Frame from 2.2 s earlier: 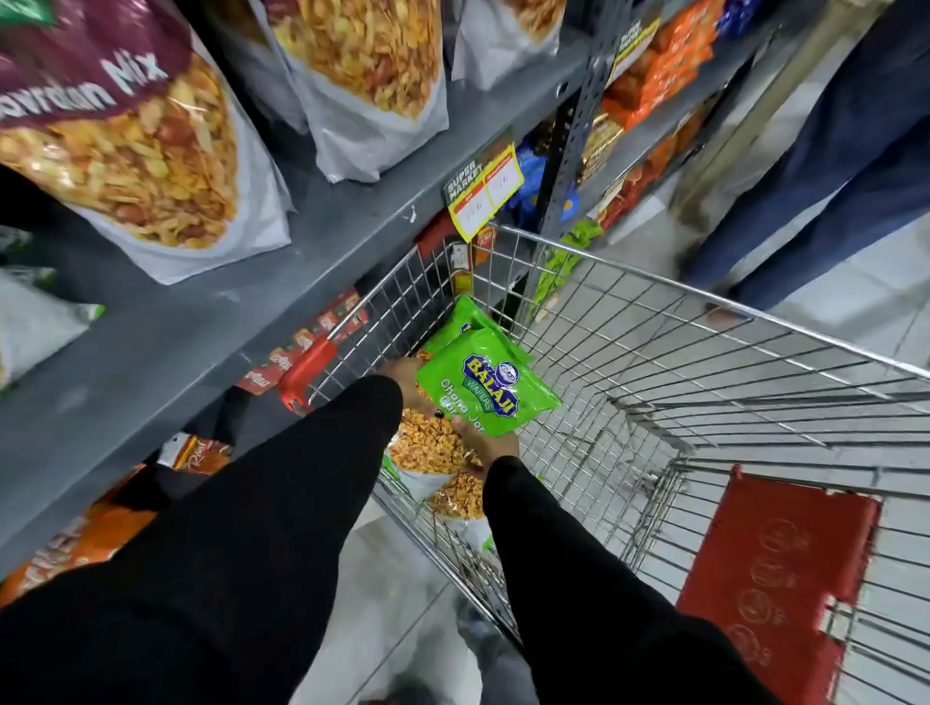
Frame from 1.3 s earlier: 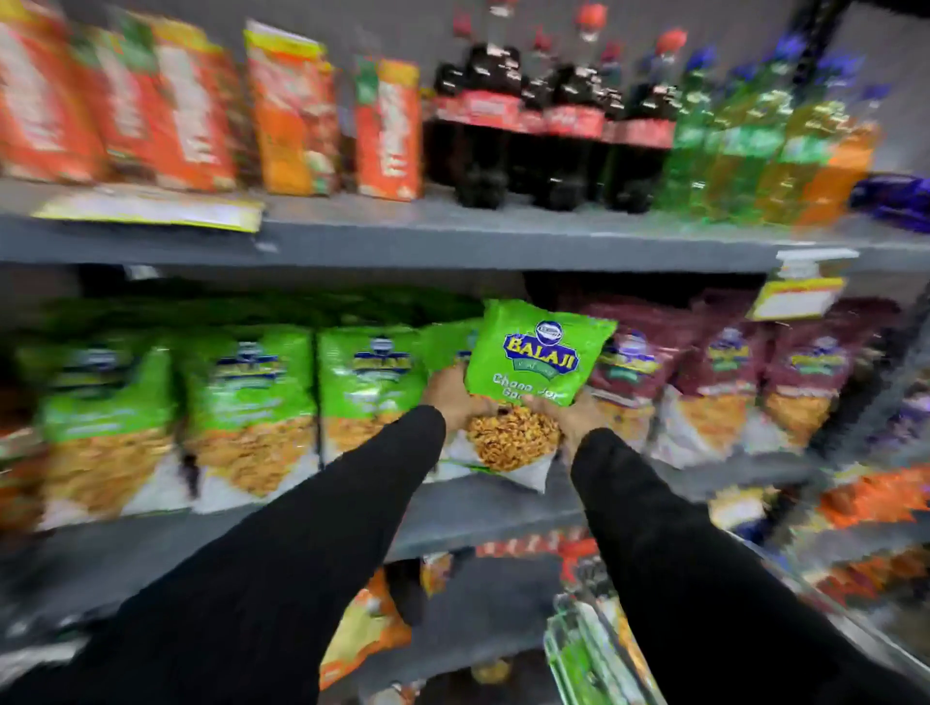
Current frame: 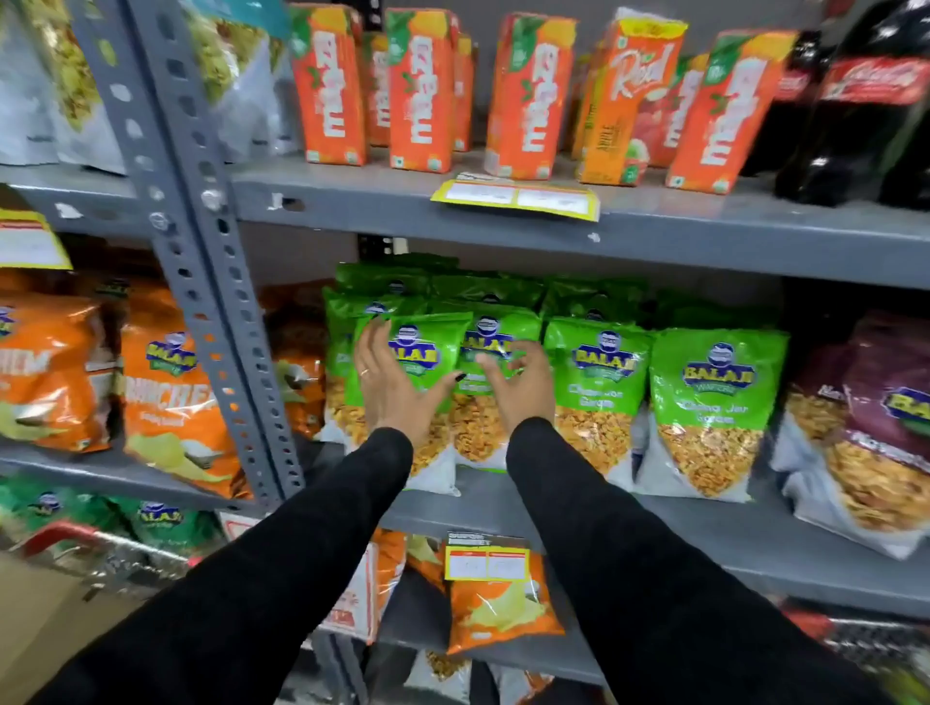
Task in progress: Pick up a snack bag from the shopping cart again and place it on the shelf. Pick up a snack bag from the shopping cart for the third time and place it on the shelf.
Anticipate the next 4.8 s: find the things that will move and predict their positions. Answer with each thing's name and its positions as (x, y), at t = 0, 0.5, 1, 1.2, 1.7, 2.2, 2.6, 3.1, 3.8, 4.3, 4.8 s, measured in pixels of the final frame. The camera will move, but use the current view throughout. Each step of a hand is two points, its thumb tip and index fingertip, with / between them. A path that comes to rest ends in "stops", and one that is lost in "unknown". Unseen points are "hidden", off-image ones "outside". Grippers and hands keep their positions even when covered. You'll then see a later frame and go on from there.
green Balaji snack bag: (413, 395) hidden hidden hidden hidden hidden (393, 396) stops
green Balaji snack bag: outside outside outside outside outside outside (782, 455) (532, 416) (512, 417) stops
left hand: (459, 371)/(387, 326) (907, 592)/(872, 545) outside outside/(832, 691) outside outside (788, 441)/(739, 411) (532, 402)/(481, 382) (677, 401)/(599, 331) outside unknown
right hand: (474, 355)/(505, 347) outside outside outside outside outside (840, 478)/(844, 439) (552, 417)/(585, 382) (719, 449)/(728, 425) outside outside

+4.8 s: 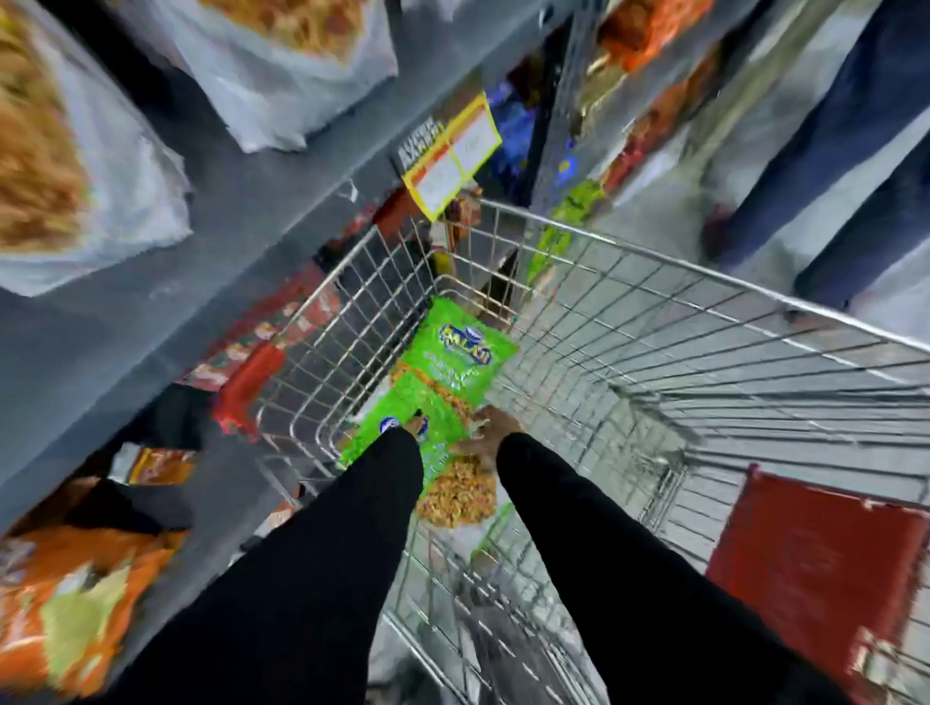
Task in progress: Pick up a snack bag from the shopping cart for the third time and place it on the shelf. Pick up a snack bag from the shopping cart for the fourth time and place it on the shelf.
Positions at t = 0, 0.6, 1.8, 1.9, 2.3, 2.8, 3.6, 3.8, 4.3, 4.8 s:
green Balaji snack bag: (436, 462) (454, 458) outside outside outside outside outside stops
green Balaji snack bag: (443, 363) (443, 363) (443, 363) (443, 363) (443, 363) (443, 363) (443, 363) (445, 384) (459, 398) (456, 376)
right hand: (453, 452)/(472, 428) (471, 459)/(492, 433) outside outside outside outside (452, 300)/(461, 319) (466, 357)/(485, 371) (455, 381)/(475, 378) (469, 353)/(478, 332)

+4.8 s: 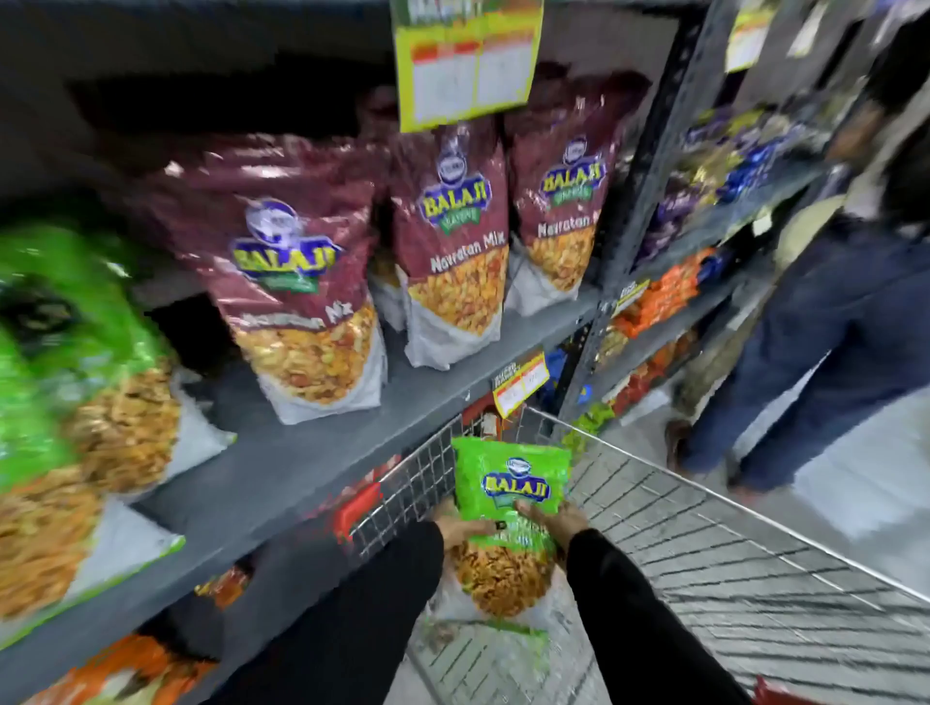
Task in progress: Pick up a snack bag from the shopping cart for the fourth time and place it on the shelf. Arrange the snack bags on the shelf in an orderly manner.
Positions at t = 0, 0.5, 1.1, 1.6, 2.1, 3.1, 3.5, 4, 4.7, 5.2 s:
green Balaji snack bag: (504, 531) (351, 397) (229, 371) (228, 365) (217, 371) (251, 358) stops
left hand: (513, 543)/(494, 528) (297, 415)/(260, 371) (163, 388)/(76, 375) (155, 384)/(75, 361) outside outside outside outside unknown
right hand: (515, 515)/(522, 500) (320, 374)/(349, 345) (167, 360)/(216, 309) (161, 353)/(229, 299) (52, 278)/(143, 250) outside outside outside outside outside

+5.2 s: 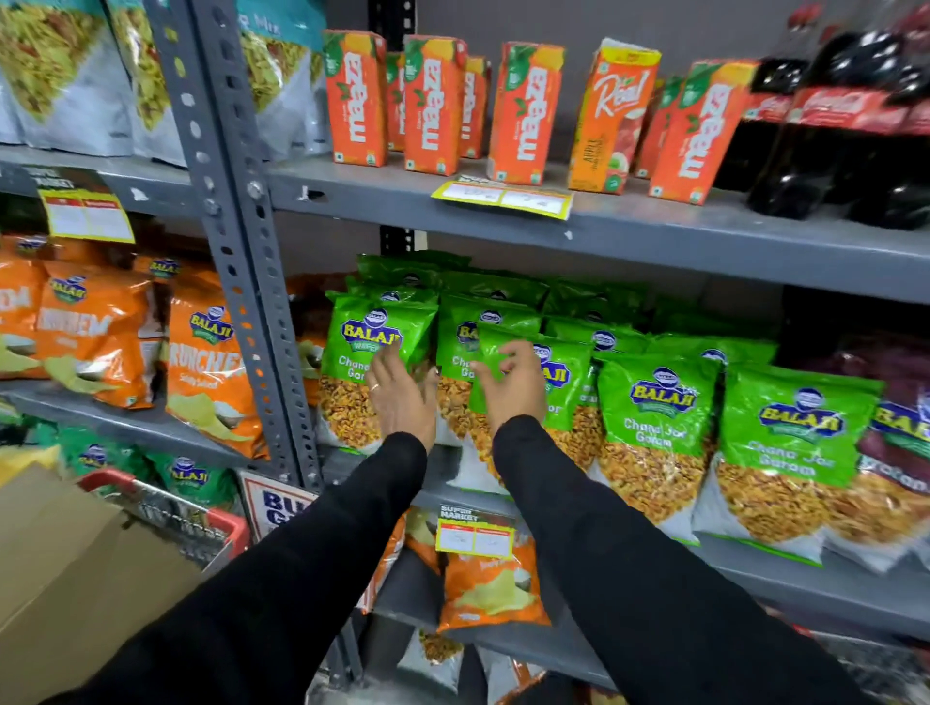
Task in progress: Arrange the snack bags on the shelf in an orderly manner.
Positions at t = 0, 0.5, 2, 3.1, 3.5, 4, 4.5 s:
green Balaji snack bag: (535, 414) (522, 414) (475, 403) stops
green Balaji snack bag: (654, 439) (654, 439) (645, 441) (594, 428) (582, 427) stops
green Balaji snack bag: (785, 458) (785, 458) (785, 458) (785, 458) (752, 456) (700, 447) (692, 447)
left hand: (429, 372)/(398, 346) (502, 460)/(464, 421) (630, 488)/(586, 445) (581, 483)/(552, 419) (735, 514)/(689, 456) (703, 503)/(662, 458) (690, 503)/(651, 459)
right hand: (469, 364)/(497, 355) (522, 463)/(576, 439) (665, 474)/(708, 476) (625, 463)/(657, 451) (801, 500)/(846, 501) (743, 508)/(776, 490) (720, 501)/(762, 485)

